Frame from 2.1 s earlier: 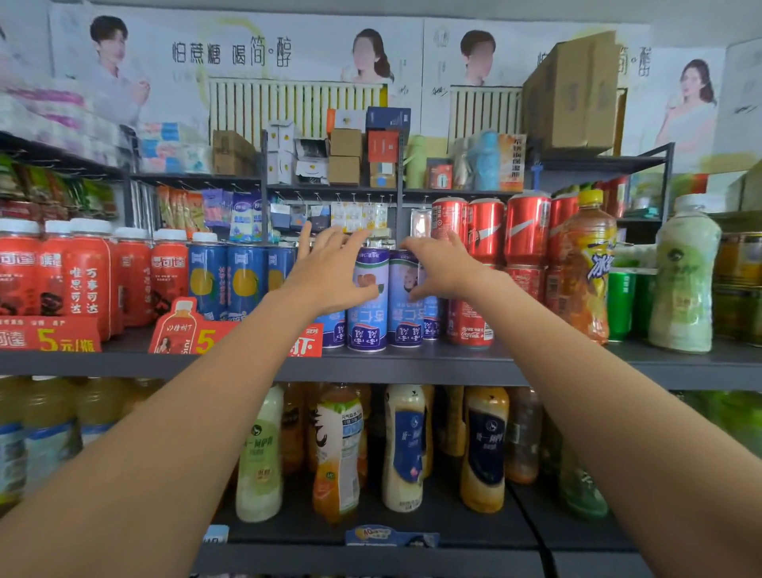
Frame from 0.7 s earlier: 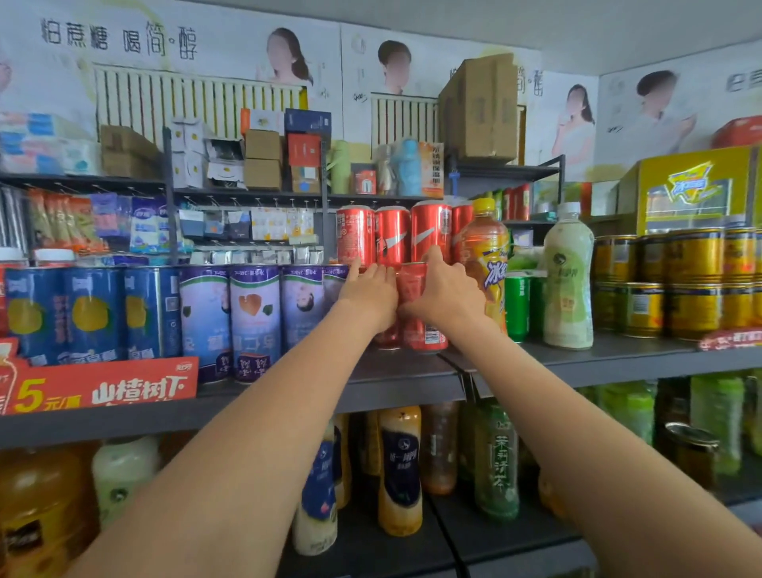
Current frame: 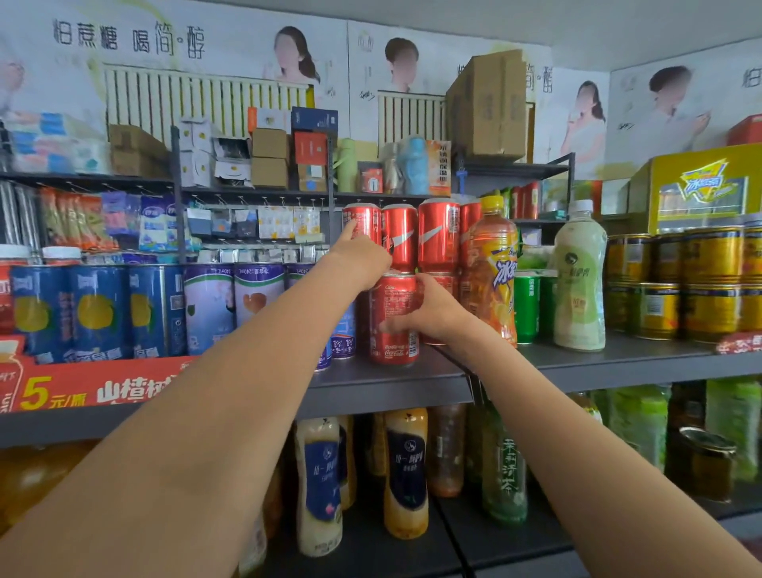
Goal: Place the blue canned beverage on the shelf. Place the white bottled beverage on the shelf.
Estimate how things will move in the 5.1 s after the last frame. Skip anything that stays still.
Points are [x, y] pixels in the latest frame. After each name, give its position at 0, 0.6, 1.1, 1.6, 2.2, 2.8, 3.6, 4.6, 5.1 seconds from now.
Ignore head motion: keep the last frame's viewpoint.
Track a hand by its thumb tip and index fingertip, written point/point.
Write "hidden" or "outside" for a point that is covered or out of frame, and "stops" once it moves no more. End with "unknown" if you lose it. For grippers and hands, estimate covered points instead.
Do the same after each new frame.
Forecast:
red soda can: [395, 319] [397, 321] [393, 320] [380, 322] [379, 314] stops
white bottle with blue label: [319, 483] [319, 483] [319, 483] [319, 483] [319, 483] [319, 483] [323, 469] [450, 492] [307, 484]
orange drink bottle with white label: [239, 518] [239, 518] [239, 518] [239, 518] [239, 518] [239, 518] [239, 518] [239, 518] [231, 497]
left hand: [364, 268]/[378, 270] [392, 295]/[404, 259] [405, 301]/[399, 259] [384, 307]/[387, 256] [381, 407]/[388, 361] [343, 574]/[335, 523] outside/[231, 521] [423, 488]/[415, 463] [251, 505]/[220, 472]
right hand: [377, 330]/[400, 285] [373, 339]/[405, 259] [393, 340]/[388, 274] [377, 343]/[379, 266] [430, 379]/[426, 375] [378, 544]/[387, 510] [297, 485]/[346, 460] [429, 517]/[460, 492] [283, 515]/[327, 474]

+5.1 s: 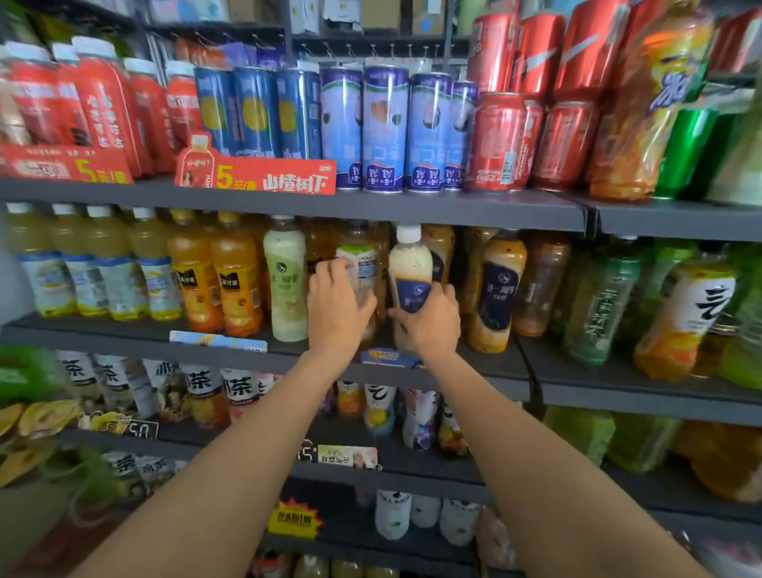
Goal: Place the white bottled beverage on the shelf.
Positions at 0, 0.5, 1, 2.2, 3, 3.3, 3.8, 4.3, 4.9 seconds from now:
white bottle with blue label: [410, 286] [398, 287] [394, 282] stops
amber milk tea bottle with navy label: [498, 292] [498, 292] [498, 292] [440, 287] stops
pale green milk tea bottle: [287, 280] [287, 280] [287, 280] [287, 280] [287, 280] [287, 280] [287, 274] [292, 277] [303, 272]
left hand: [368, 288]/[346, 261] [362, 297]/[337, 279] [362, 292]/[340, 268] [413, 317]/[416, 275] [412, 340]/[424, 303] [402, 334]/[408, 298] [258, 310]/[250, 285] [246, 299]/[245, 269] [283, 305]/[269, 262]
right hand: [390, 305]/[425, 287] [381, 313]/[406, 293] [417, 300]/[441, 295] [417, 320]/[455, 304] [435, 307]/[450, 297] [430, 293]/[446, 277] [268, 299]/[295, 272] [260, 275]/[299, 266] [248, 275]/[300, 266]

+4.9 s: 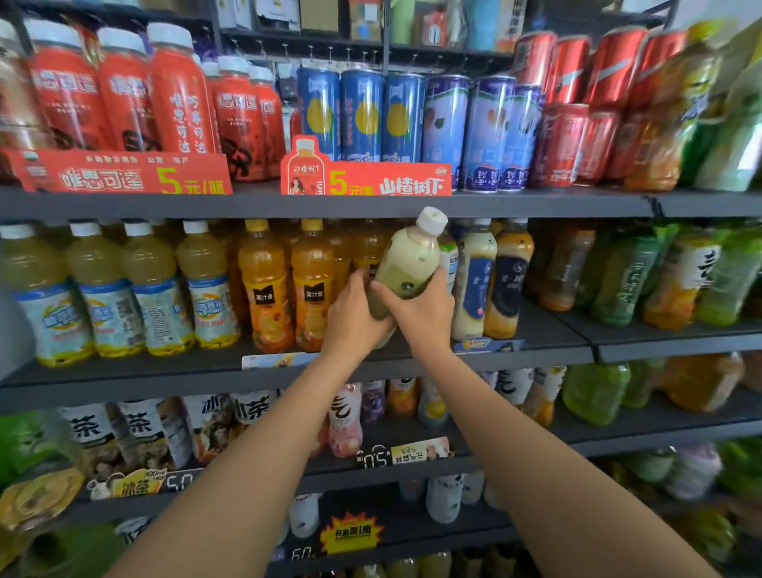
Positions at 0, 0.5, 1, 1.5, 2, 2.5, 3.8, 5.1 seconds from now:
pale green milk tea bottle: [404, 274] [528, 306] [676, 361] outside outside outside [674, 545] outside
pale green milk tea bottle: [736, 125] [736, 125] [736, 125] [736, 125] [745, 119] [726, 109] [711, 481] outside
left hand: [400, 309]/[368, 268] [540, 330]/[516, 305] [725, 393]/[673, 359] outside outside outside outside/[668, 559] outside
right hand: [374, 282]/[415, 267] [517, 297]/[553, 285] [693, 333]/[688, 316] outside outside [740, 142]/[756, 132] outside/[738, 465] outside

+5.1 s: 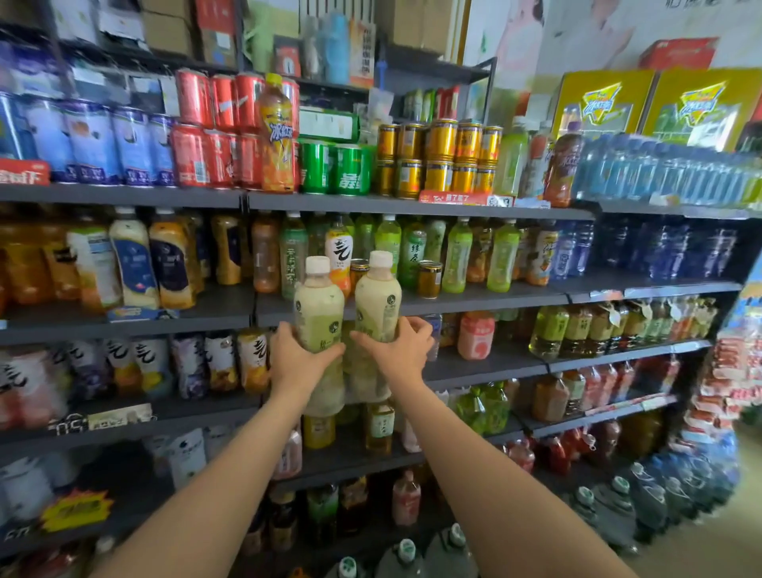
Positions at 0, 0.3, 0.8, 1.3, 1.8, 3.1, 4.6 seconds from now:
pale green milk tea bottle: [319, 334] [340, 286] [417, 265] [488, 255] [488, 257] [468, 258] [482, 247]
pale green milk tea bottle: [375, 324] [376, 284] [443, 269] [508, 259] [489, 254] [493, 242] [493, 242]
bright green tea bottle: hidden hidden hidden [472, 248] [472, 248] [460, 255] [505, 262]
left hand: [343, 345]/[307, 333] [357, 294]/[322, 282] [423, 283]/[397, 263] [484, 271]/[466, 263] [479, 273]/[459, 264] [461, 275]/[445, 267] [465, 280]/[450, 261]
right hand: [354, 329]/[384, 327] [356, 285]/[379, 282] [428, 275]/[446, 271] [496, 264]/[507, 262] [481, 258]/[488, 256] [455, 243]/[473, 220] [498, 249]/[506, 226]

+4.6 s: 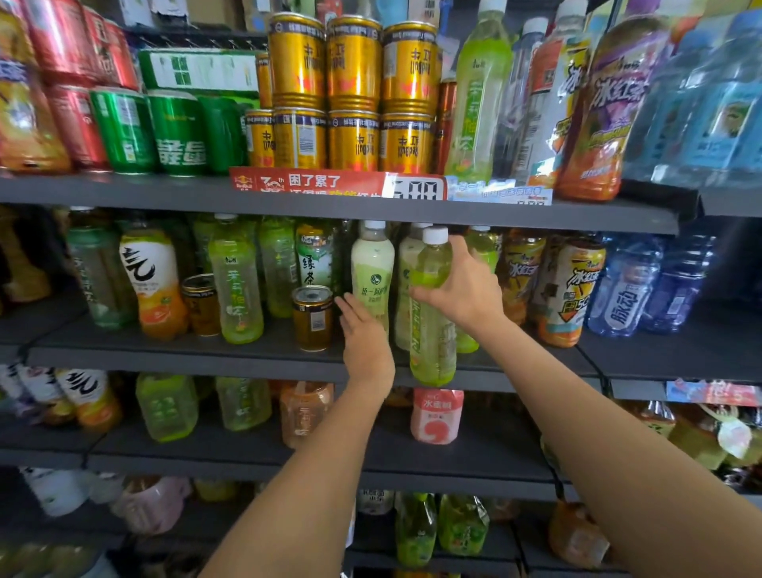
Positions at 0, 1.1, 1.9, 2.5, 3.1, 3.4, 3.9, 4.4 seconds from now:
pale green milk tea bottle: [373, 280] [378, 271] [349, 260] [349, 260] hidden hidden hidden hidden
pale green milk tea bottle: [408, 274] [408, 274] [408, 274] [415, 284] [369, 279] stops
bright green tea bottle: [432, 310] [425, 307] [344, 340] [335, 320] [312, 316] [311, 320] [284, 332] [155, 312]
left hand: [366, 331]/[342, 294] [390, 332]/[381, 302] [361, 354]/[333, 329] [350, 332]/[316, 308] [329, 331]/[295, 311] [327, 337]/[297, 316] [299, 339]/[260, 324] [171, 320]/[133, 300]
right hand: [408, 287]/[444, 238] [402, 287]/[437, 241] [362, 272]/[387, 273] [394, 307]/[428, 300] [352, 310]/[380, 299] [360, 309]/[390, 299] [263, 319]/[289, 300] [216, 291]/[250, 285]

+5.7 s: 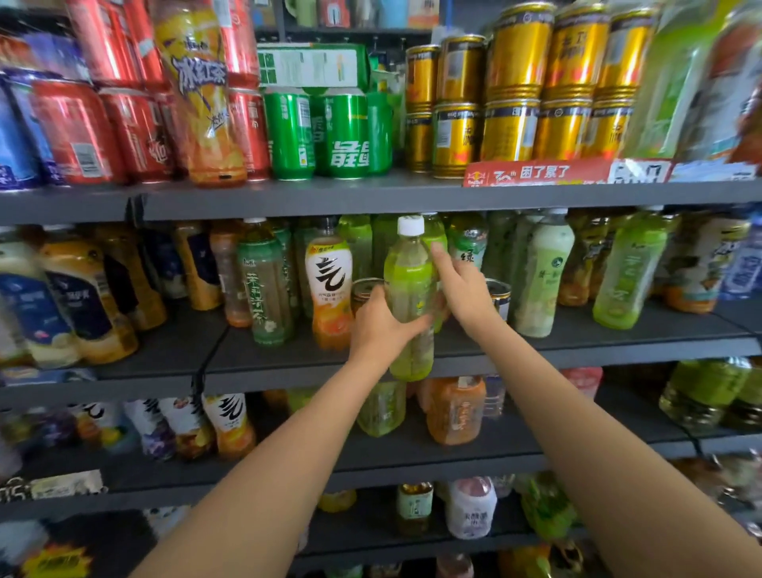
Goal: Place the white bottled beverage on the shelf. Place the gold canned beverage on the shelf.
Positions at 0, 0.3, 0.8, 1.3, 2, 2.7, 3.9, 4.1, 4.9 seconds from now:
bright green tea bottle: [410, 298] [435, 286] [443, 286] [386, 309] [311, 318] [373, 298] [391, 277] [387, 276] [392, 255]
short gold can: [367, 300] [367, 300] [367, 300] [367, 305] [368, 311] [437, 293] [431, 300] [433, 304] [425, 293]
left hand: [434, 313]/[397, 294] [454, 300]/[418, 283] [462, 314]/[429, 277] [409, 321]/[384, 301] [339, 332]/[305, 303] [397, 309]/[364, 297] [410, 346]/[397, 305] [413, 338]/[396, 301] [434, 314]/[413, 293]
right hand: [433, 242]/[442, 284] [409, 277]/[448, 266] [424, 273]/[441, 274] [375, 283]/[391, 281] [360, 306]/[371, 279] [410, 293]/[457, 257] [411, 299]/[448, 259] [415, 303]/[451, 265] [405, 294]/[438, 255]

